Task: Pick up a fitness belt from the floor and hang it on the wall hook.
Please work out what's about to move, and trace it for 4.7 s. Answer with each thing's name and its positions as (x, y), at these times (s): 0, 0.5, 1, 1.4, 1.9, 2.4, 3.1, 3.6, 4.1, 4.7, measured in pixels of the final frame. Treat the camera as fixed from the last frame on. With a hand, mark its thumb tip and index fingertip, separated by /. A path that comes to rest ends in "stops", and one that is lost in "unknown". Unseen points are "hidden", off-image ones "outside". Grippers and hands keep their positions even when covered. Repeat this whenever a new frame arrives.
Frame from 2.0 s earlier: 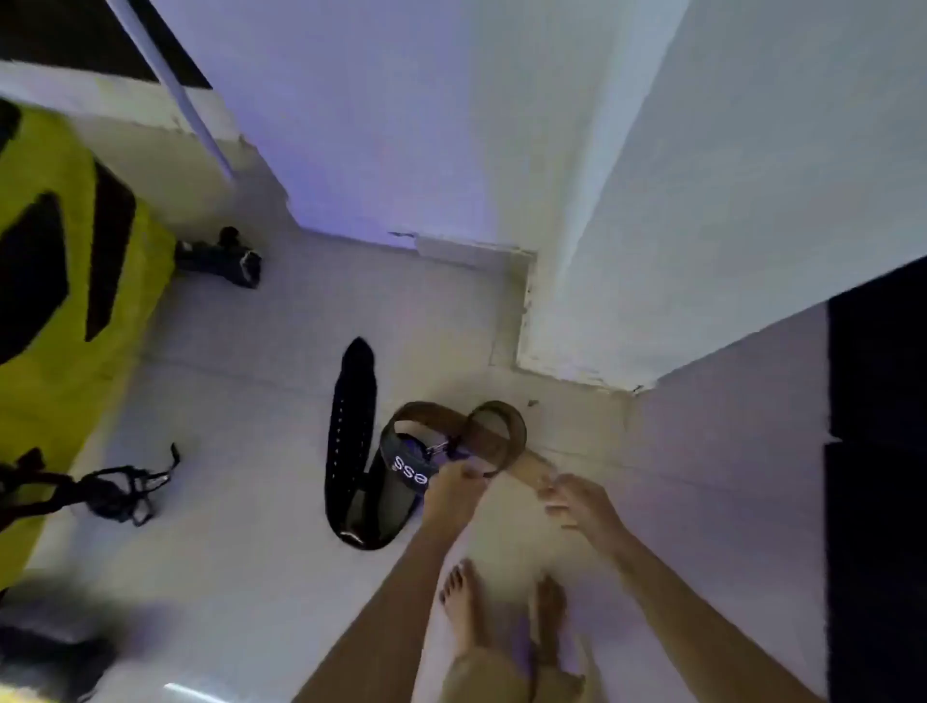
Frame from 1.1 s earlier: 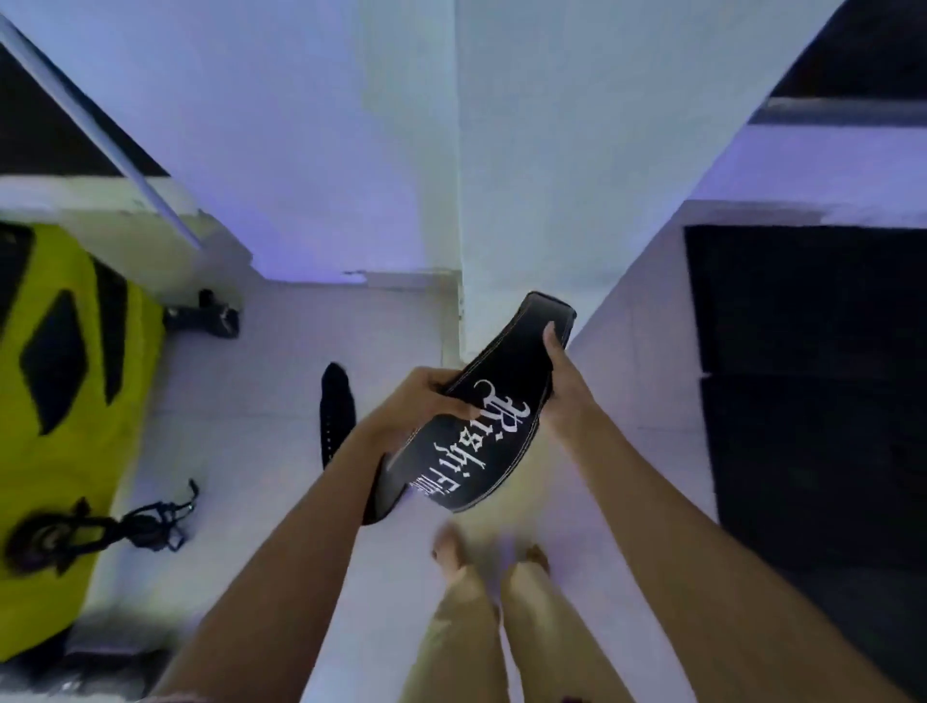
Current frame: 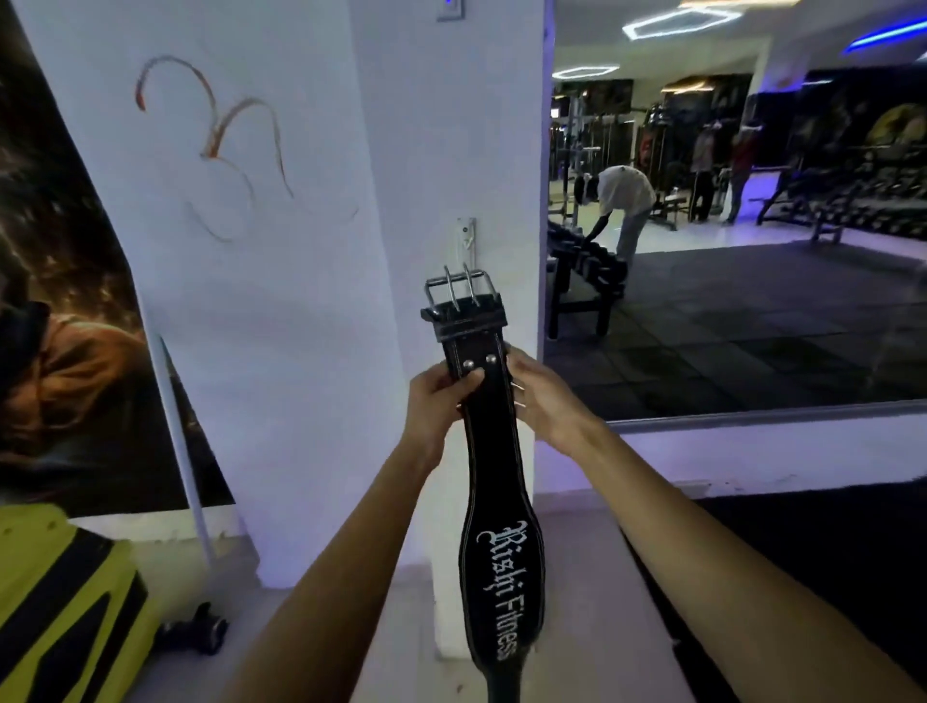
black Rishi Fitness leather belt: (501, 548) (473, 504) (490, 500) (487, 503) (475, 476) (473, 462) (493, 495) (470, 489) (459, 479) (480, 506)
left hand: (480, 376)/(486, 370) (473, 347)/(483, 338) (463, 458)/(469, 447) (463, 306)/(469, 293) (468, 281)/(469, 264) (467, 264)/(473, 243) (462, 482)/(466, 483) (449, 283)/(447, 263) (433, 281)/(430, 252) (470, 453)/(461, 462)
right hand: (503, 354)/(484, 349) (498, 301)/(482, 300) (493, 290)/(483, 285) (478, 288)/(471, 282) (483, 327)/(485, 326) (487, 227)/(471, 229) (497, 267)/(487, 260) (478, 397)/(502, 410) (480, 436)/(481, 438) (481, 303)/(470, 300)

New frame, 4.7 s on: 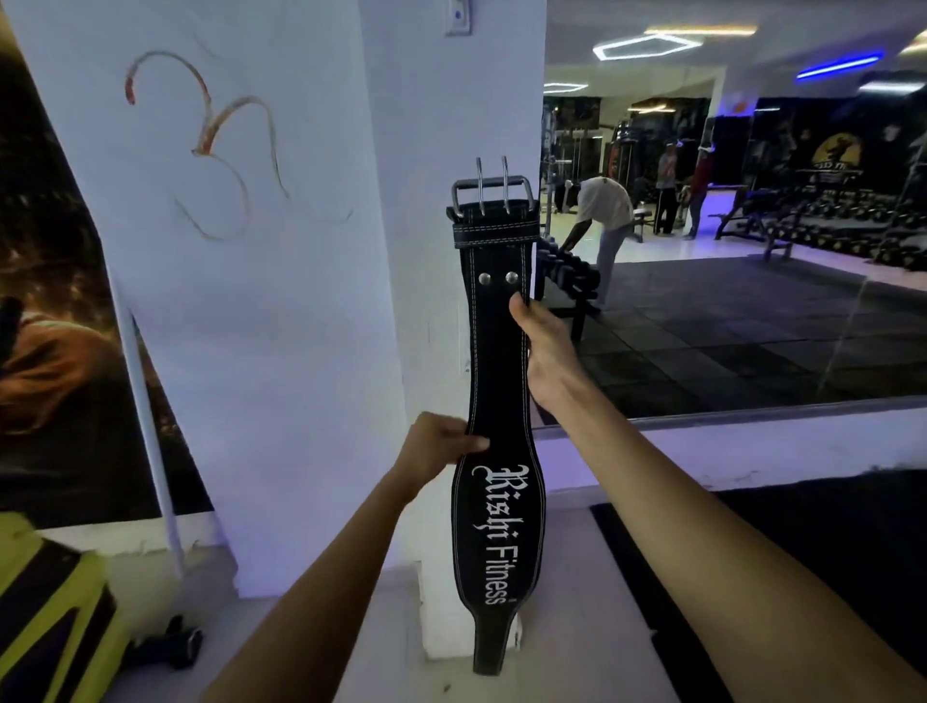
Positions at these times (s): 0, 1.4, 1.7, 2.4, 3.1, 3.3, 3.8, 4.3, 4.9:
black Rishi Fitness leather belt: (500, 490) (528, 502) (519, 503) (428, 306) (473, 146) (466, 144) (468, 155) (462, 191) (476, 224)
left hand: (486, 441)/(476, 450) (486, 232)/(507, 264) (469, 221)/(500, 267) (399, 72)/(414, 102) outside outside outside (451, 161)/(461, 165) (439, 315)/(431, 316)
right hand: (502, 297)/(491, 294) (512, 251)/(499, 254) (517, 228)/(496, 248) (474, 69)/(463, 115) outside outside outside (498, 168)/(490, 165) (496, 314)/(504, 314)

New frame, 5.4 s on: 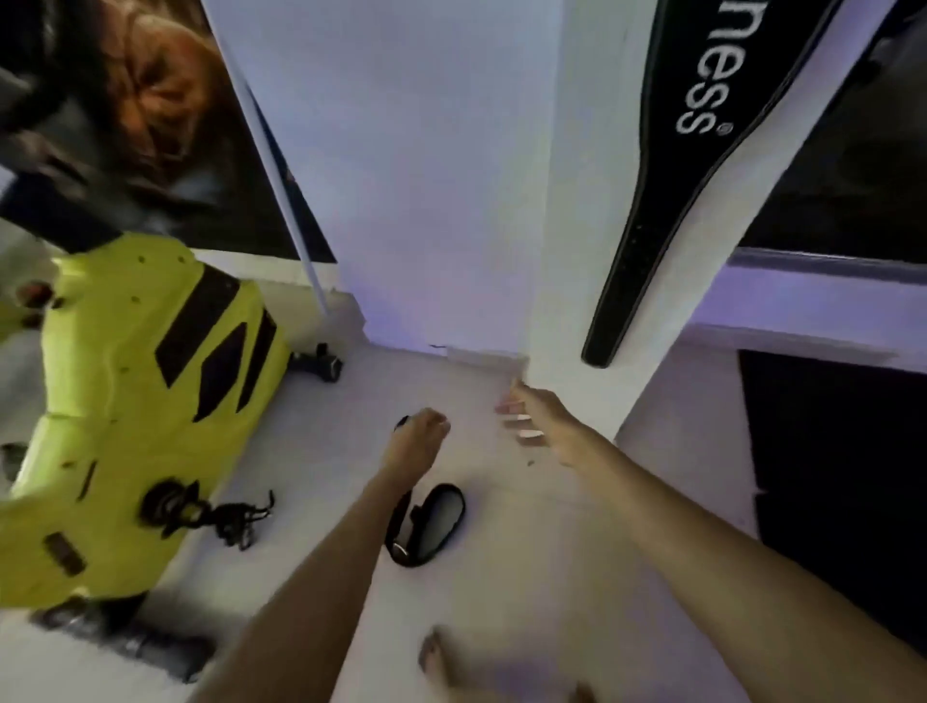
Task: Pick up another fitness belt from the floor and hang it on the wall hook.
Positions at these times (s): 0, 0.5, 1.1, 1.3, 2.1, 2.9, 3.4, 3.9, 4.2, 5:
wide black USI belt: (413, 533) (413, 533) (394, 559) (425, 523) (535, 344) (802, 249) (794, 197) (790, 257) (882, 144) (921, 157)
left hand: (444, 428)/(444, 431) (385, 500)/(390, 501) (422, 498)/(414, 506) (427, 477)/(429, 475) (502, 259)/(510, 212) unknown
right hand: (514, 379)/(496, 403) (433, 462)/(427, 472) (450, 479)/(448, 487) (445, 465)/(453, 462) (581, 154)/(537, 185) unknown

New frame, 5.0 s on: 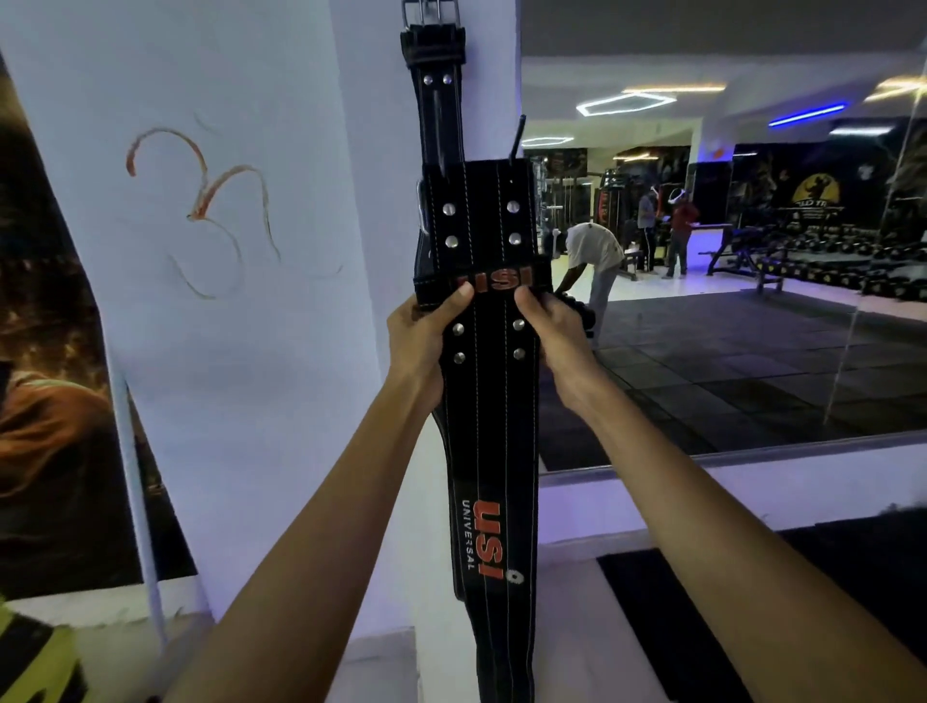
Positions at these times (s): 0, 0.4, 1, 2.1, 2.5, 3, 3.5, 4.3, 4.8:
wide black USI belt: (491, 428) (495, 482) (496, 465) (502, 497) (508, 506) (513, 480) (491, 487) (454, 254) (441, 151)
left hand: (473, 294)/(470, 291) (468, 435)/(472, 423) (470, 360)/(468, 350) (478, 369)/(478, 326) (445, 290)/(468, 282) (442, 261)/(473, 270) (471, 287)/(487, 292) (369, 20)/(397, 52) outside
right hand: (508, 288)/(498, 293) (498, 322)/(502, 327) (494, 318)/(496, 319) (517, 294)/(508, 302) (521, 269)/(491, 285) (527, 264)/(506, 268) (528, 275)/(507, 285) (482, 11)/(460, 47) outside

